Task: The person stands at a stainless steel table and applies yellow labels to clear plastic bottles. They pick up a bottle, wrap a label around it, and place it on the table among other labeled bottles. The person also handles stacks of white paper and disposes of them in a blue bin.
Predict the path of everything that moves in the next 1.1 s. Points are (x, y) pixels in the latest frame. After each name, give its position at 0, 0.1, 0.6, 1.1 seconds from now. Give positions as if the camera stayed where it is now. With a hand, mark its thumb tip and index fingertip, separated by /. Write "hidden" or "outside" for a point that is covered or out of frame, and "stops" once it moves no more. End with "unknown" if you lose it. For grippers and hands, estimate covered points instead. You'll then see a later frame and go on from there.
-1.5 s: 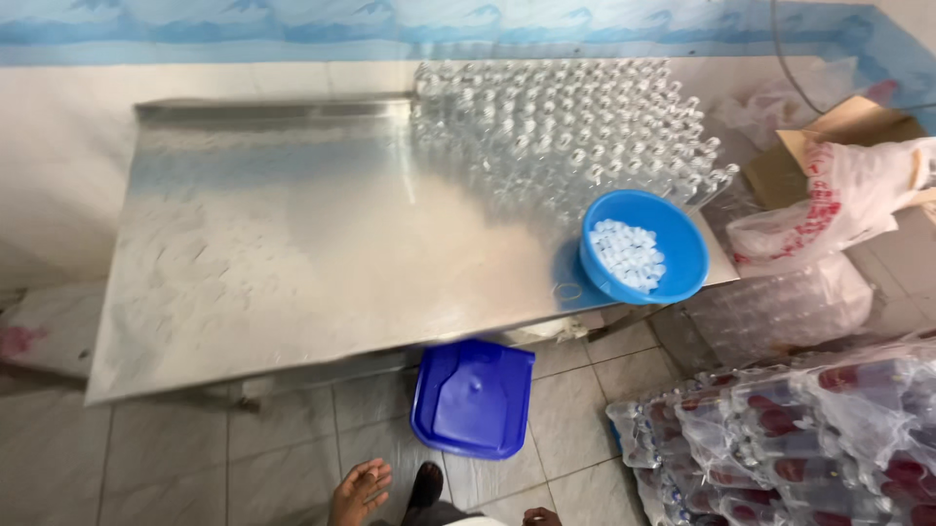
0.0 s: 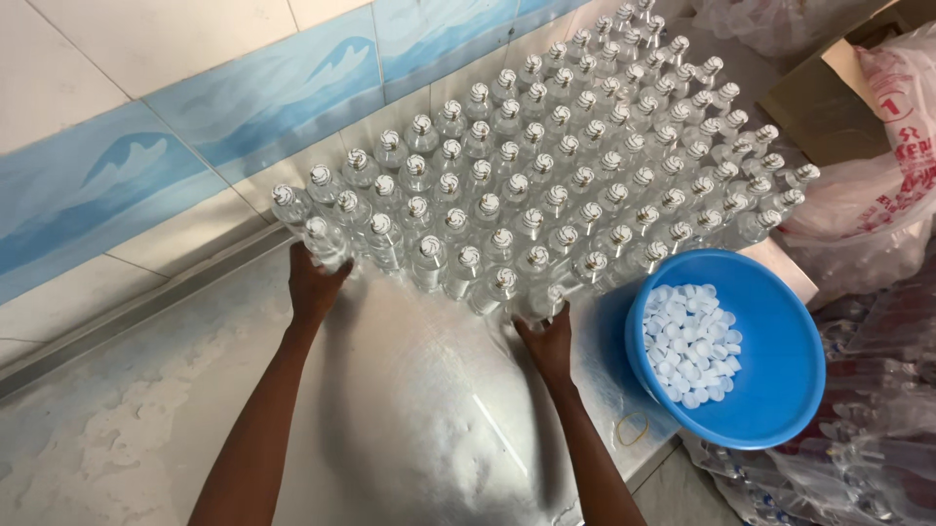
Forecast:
clear capped plastic bottle: (326, 244) (346, 254) (415, 285) (422, 300)
clear capped plastic bottle: (543, 302) (529, 307) (514, 313) (497, 330)
clear capped plastic bottle: (497, 289) (497, 289) (482, 298) (463, 315)
clear capped plastic bottle: (529, 267) (529, 267) (511, 277) (491, 293)
left hand: (362, 265)/(309, 236) (376, 282)/(330, 242) (431, 323)/(387, 259) (443, 342)/(413, 256)
right hand: (511, 328)/(555, 300) (503, 339)/(549, 296) (491, 348)/(521, 280) (479, 369)/(500, 289)

